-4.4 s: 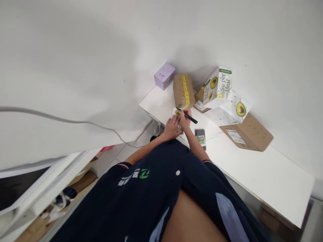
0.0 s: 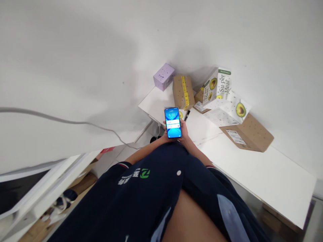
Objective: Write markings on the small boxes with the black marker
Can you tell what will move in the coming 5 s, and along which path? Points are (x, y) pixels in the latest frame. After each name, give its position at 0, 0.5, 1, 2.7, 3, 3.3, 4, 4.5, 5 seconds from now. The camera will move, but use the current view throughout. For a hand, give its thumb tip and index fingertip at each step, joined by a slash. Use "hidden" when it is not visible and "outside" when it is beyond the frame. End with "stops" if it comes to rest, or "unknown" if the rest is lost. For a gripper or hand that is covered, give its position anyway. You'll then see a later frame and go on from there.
small white avocado box: (181, 114) (181, 114) (176, 116) hidden (182, 84) (197, 85) (192, 88) stops
small purple box: (164, 77) (164, 77) (164, 77) (164, 77) (164, 77) (164, 77) (163, 73) (163, 81) (165, 109)
black marker: (187, 115) (187, 115) hidden (190, 125) stops
smartphone: (173, 122) (172, 123) (187, 122) (206, 137) stops
right hand: (178, 116)/(168, 117) (178, 115)/(169, 117) (193, 119)/(183, 118) (189, 129)/(189, 128) stops

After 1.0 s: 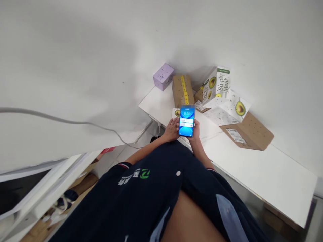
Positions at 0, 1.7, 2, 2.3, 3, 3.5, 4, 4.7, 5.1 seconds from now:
small white avocado box: (176, 115) hidden (182, 83) (196, 84) (192, 87) stops
small purple box: (164, 77) (164, 77) (164, 77) (164, 77) (162, 73) (163, 81) (165, 109) (166, 111) (168, 114)
smartphone: (186, 121) (206, 136) stops
right hand: (193, 118)/(183, 117) (189, 129)/(189, 127) (189, 129)/(189, 127) (189, 130)/(189, 128) (187, 132)/(188, 130) (187, 132)/(188, 130) (188, 129)/(189, 128) (189, 129)/(190, 127) (188, 129)/(189, 130)

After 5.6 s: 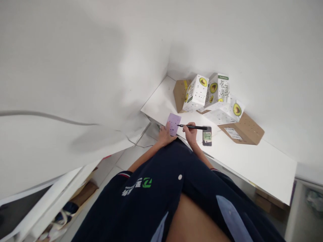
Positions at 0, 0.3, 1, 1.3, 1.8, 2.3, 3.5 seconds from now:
black marker: (193, 127) (187, 124) (183, 121) (184, 121) (182, 121) (182, 122) (191, 123)
left hand: (176, 137)/(167, 122) (179, 137)/(172, 123) (172, 128)/(173, 122) (172, 128)/(172, 121) (172, 128)/(172, 121) (172, 128)/(172, 121) (178, 137)/(178, 127)
right hand: (183, 125)/(187, 126) (180, 121)/(181, 119) (176, 118)/(175, 117) (176, 118)/(176, 117) (175, 118)/(174, 118) (174, 118)/(174, 119) (188, 127)/(190, 128)

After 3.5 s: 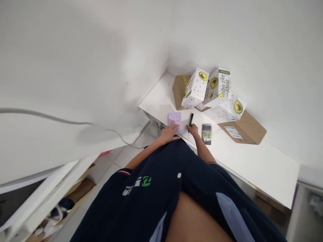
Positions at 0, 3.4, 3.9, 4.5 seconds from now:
small purple box: (175, 122) (169, 116) (174, 119) (161, 97)
black marker: (191, 122) (185, 118) stops
smartphone: (206, 134) (177, 125) (200, 131) (199, 134)
left hand: (178, 135)/(178, 125) (172, 130)/(172, 125) (177, 130)/(181, 124) (165, 111)/(167, 104)
right hand: (188, 126)/(190, 127) (183, 120)/(173, 121) (197, 133)/(202, 130) (196, 135)/(201, 132)

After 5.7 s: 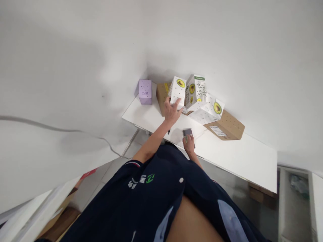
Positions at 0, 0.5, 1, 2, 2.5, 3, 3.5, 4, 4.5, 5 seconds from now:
small white avocado box: (177, 93) (150, 117) (158, 130) (155, 122) (156, 129) (155, 127) (157, 121) (158, 121) stops
black marker: (169, 131) (169, 131) (169, 131) (169, 131) (169, 131) (169, 131) (168, 127) (178, 131) (158, 133) (154, 134)
left hand: (183, 108)/(179, 99) (144, 124)/(135, 121) (152, 129)/(147, 125) (142, 127)/(146, 129) (150, 132)/(146, 128) (150, 132)/(142, 126) (159, 129)/(155, 123) (162, 130)/(157, 123) (165, 133)/(160, 122) (164, 133)/(160, 122)
right hand: (184, 138)/(185, 135) (179, 135)/(180, 131) (166, 128)/(165, 124) (164, 120)/(166, 117) unknown

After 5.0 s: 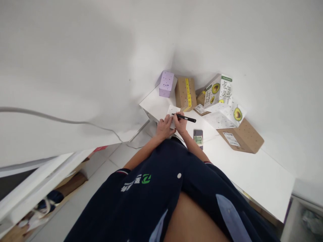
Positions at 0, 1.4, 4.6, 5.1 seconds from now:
small white avocado box: (173, 114) (173, 116) hidden (151, 92)
smartphone: (198, 138) (198, 138) (176, 128) (180, 130)
right hand: (175, 114)/(176, 115) (180, 127)/(181, 130) (182, 123)/(170, 123) (185, 127)/(174, 127)

